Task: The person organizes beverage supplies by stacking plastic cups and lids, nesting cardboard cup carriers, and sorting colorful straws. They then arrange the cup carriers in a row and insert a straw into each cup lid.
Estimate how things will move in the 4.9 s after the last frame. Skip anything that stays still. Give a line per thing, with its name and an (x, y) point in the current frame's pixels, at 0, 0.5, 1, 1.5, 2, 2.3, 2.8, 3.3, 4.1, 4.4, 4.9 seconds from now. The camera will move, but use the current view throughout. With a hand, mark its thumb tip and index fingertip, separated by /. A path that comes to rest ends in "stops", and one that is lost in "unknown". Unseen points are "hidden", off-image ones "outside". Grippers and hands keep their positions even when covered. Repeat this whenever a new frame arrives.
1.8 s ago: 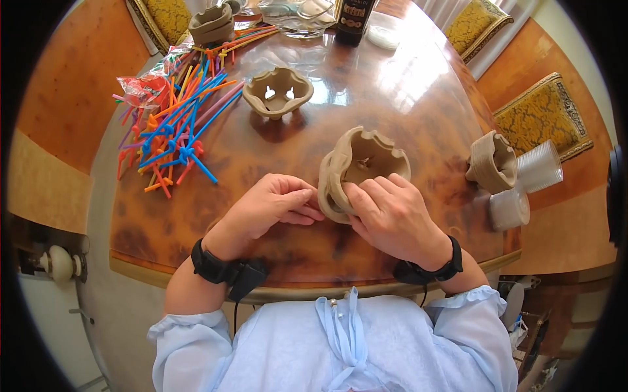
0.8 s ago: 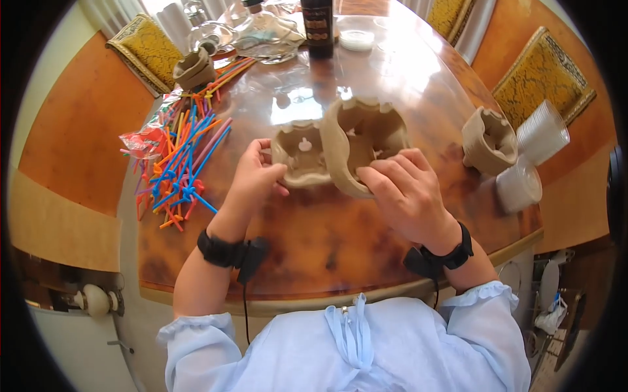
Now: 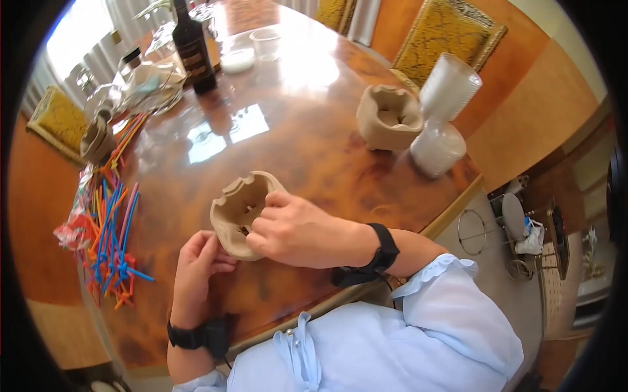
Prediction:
brown cardboard cup carrier: (247, 214) (412, 81) (390, 104) (290, 163) (211, 221) (201, 225) (191, 234) (156, 173) (130, 159) (124, 164) (124, 164)
brown cardboard cup carrier: hidden hidden hidden hidden hidden hidden hidden (183, 236) (173, 242) (166, 236) (168, 226)
stack of cardboard cup carriers: (390, 118) (390, 118) (380, 125) (292, 175) (223, 225) (228, 224) (225, 234) (208, 229) (205, 232) (197, 225) (190, 221)
left hand: (215, 235)/(224, 236) (227, 248)/(228, 243) (225, 248)/(226, 243) (223, 254)/(209, 224) (230, 279)/(172, 198) (237, 274)/(168, 196) (238, 269)/(164, 206) (213, 277)/(154, 212) (205, 282)/(147, 214) (197, 274)/(143, 215) (199, 264)/(142, 214)
right hand: (271, 239)/(273, 237) (417, 112)/(413, 104) (383, 143)/(384, 111) (303, 215)/(295, 206) (249, 270)/(217, 228) (255, 264)/(239, 237) (250, 256)/(242, 243) (240, 161)/(238, 152) (158, 161)/(144, 156) (166, 169)/(158, 159) (217, 257)/(192, 240)

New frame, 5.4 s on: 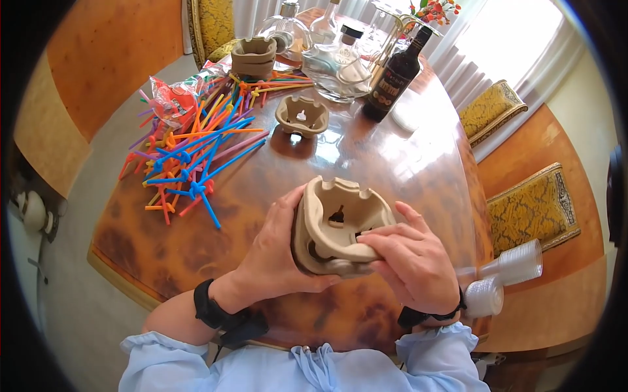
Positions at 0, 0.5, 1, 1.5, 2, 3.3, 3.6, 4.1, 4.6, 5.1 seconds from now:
brown cardboard cup carrier: (347, 220) (363, 134) (341, 129) stops
brown cardboard cup carrier: hidden (339, 228) (341, 232) (339, 231) (339, 227) (388, 146) stops
brown cardboard cup carrier: hidden hidden hidden hidden hidden (341, 233) (349, 228) (433, 157) (423, 160) (423, 160)
stack of cardboard cup carriers: (336, 240) (336, 230) (336, 231) (336, 232) (339, 238) (340, 237) stops
left hand: (335, 275)/(308, 185) (332, 277)/(305, 184) (333, 280)/(306, 184) (334, 279)/(304, 182) (340, 276)/(312, 186) (341, 282)/(314, 189) (343, 281)/(316, 190) (349, 282)/(316, 186) (344, 284)/(313, 185) (342, 281)/(318, 190)
right hand: (373, 262)/(367, 242) (383, 148)/(382, 141) (351, 145)/(352, 138) (360, 177)/(368, 156) (366, 274)/(365, 254) (356, 284)/(356, 264) (379, 274)/(377, 263) (442, 172)/(440, 170) (427, 187)/(432, 172) (356, 283)/(356, 268)

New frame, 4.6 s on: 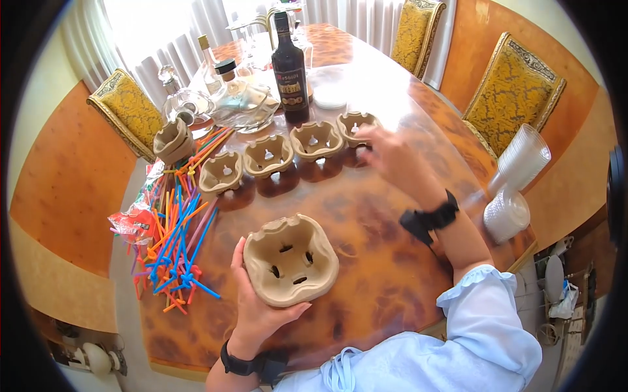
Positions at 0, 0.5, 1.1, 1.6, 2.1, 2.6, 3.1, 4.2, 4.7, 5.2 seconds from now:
brown cardboard cup carrier: (290, 261) (294, 260) (313, 237) (402, 119) (405, 122) (405, 122) (405, 122) (405, 122) (401, 119) (400, 123)
brown cardboard cup carrier: hidden hidden hidden (298, 257) (301, 258) (302, 264) (316, 249) (432, 118) (436, 121) (436, 121)
stack of cardboard cup carriers: (290, 263) (290, 262) (294, 270) (295, 260) (297, 260) (295, 266) (291, 275) (299, 258) stops
right hand: (362, 161)/(356, 143) (324, 297)/(316, 285) (361, 248)/(354, 239) (416, 125)/(412, 125) (373, 195)/(368, 178) (330, 298)/(333, 292) (348, 271)/(340, 265) (435, 131)/(429, 124) (405, 135)/(402, 130) (423, 133)/(411, 116)

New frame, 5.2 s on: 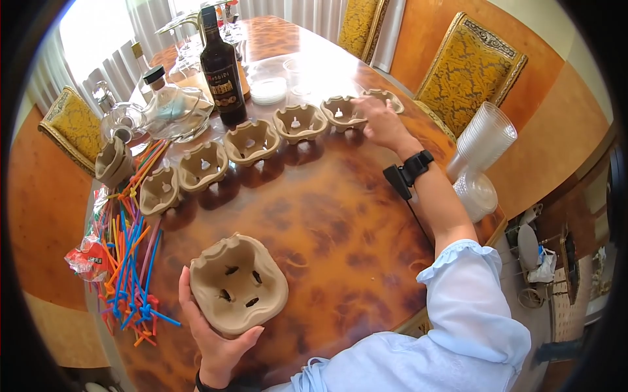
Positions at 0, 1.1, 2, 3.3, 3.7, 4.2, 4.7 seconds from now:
stack of cardboard cup carriers: (238, 284) (253, 287) (329, 294) (347, 301) stops
short stack of clear plastic cups: (489, 133) (489, 133) (510, 113) (278, 213) (271, 213) stops
clear plastic cup: hidden hidden hidden (281, 188) (393, 77) (388, 96) (390, 97)
left hand: (260, 329)/(186, 265) (270, 333)/(196, 266) (339, 350)/(278, 266) (292, 243)/(240, 184) (284, 240)/(228, 188) (281, 239)/(227, 188) (285, 243)/(231, 189)
right hand: (370, 120)/(356, 103) (404, 95)/(403, 79) (518, 128)/(520, 125) (321, 193)/(314, 185) (400, 81)/(397, 76) (393, 95)/(389, 84) (309, 215)/(300, 211)

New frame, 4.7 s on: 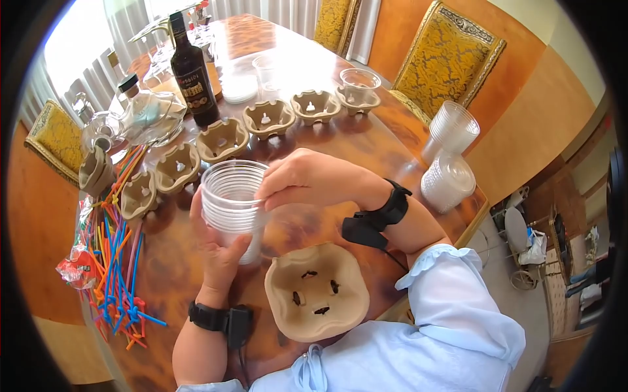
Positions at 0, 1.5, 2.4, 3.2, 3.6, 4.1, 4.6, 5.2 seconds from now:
short stack of clear plastic cups: (237, 204) (236, 211) (227, 215) (209, 241) (199, 243) (183, 261) (175, 260) (171, 261)
clear plastic cup: (237, 186) hidden (317, 92) stops
clear plastic cup: hidden (252, 96) (268, 103) stops
clear plastic cup: hidden hidden (223, 199) (214, 129) stops
clear plastic cup: hidden hidden hidden hidden (202, 218) (162, 138) (166, 157) (165, 153)
left hand: (251, 236)/(199, 187) (247, 234)/(195, 186) (243, 236)/(191, 189) (217, 264)/(166, 219) (212, 259)/(160, 222) (189, 278)/(145, 243) (178, 274)/(136, 244) (168, 270)/(137, 247)
right hand: (271, 207)/(262, 203) (274, 105)/(263, 102) (256, 214)/(249, 209) (228, 134)/(225, 136) (228, 235)/(212, 230) (162, 159)/(158, 158) (166, 200)/(158, 190) (140, 217)/(137, 214)

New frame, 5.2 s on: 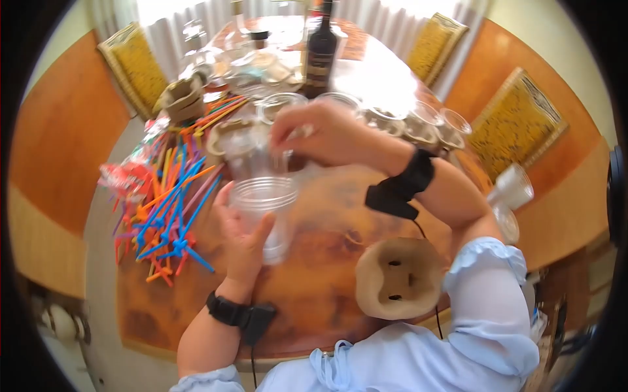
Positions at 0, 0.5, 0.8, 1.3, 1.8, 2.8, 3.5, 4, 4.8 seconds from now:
short stack of clear plastic cups: (265, 209) (267, 208) (265, 210) (399, 174) (476, 221) (519, 182) stops
clear plastic cup: (253, 152) (230, 123) (236, 123) (241, 121) stops
stack of clear dome lids: (505, 223) (505, 223) (505, 223) (505, 223) (505, 223) (502, 225) (516, 221) (377, 196) (370, 195)
clear plastic dome lid: hidden hidden hidden hidden hidden hidden hidden (383, 190) (455, 139)
left hand: (272, 214)/(233, 181) (276, 214)/(234, 182) (277, 214)/(237, 180) (416, 209)/(384, 135) (405, 227)/(402, 215) (399, 263)/(396, 240) (391, 238)/(401, 228) (363, 181)/(384, 178) (362, 189)/(379, 178)
right hand: (279, 150)/(275, 146) (240, 133)/(237, 128) (276, 138)/(270, 124) (437, 227)/(449, 199) (486, 246)/(490, 246) (490, 234)/(518, 210) (506, 234)/(525, 207) (390, 227)/(376, 180) (480, 142)/(449, 125)

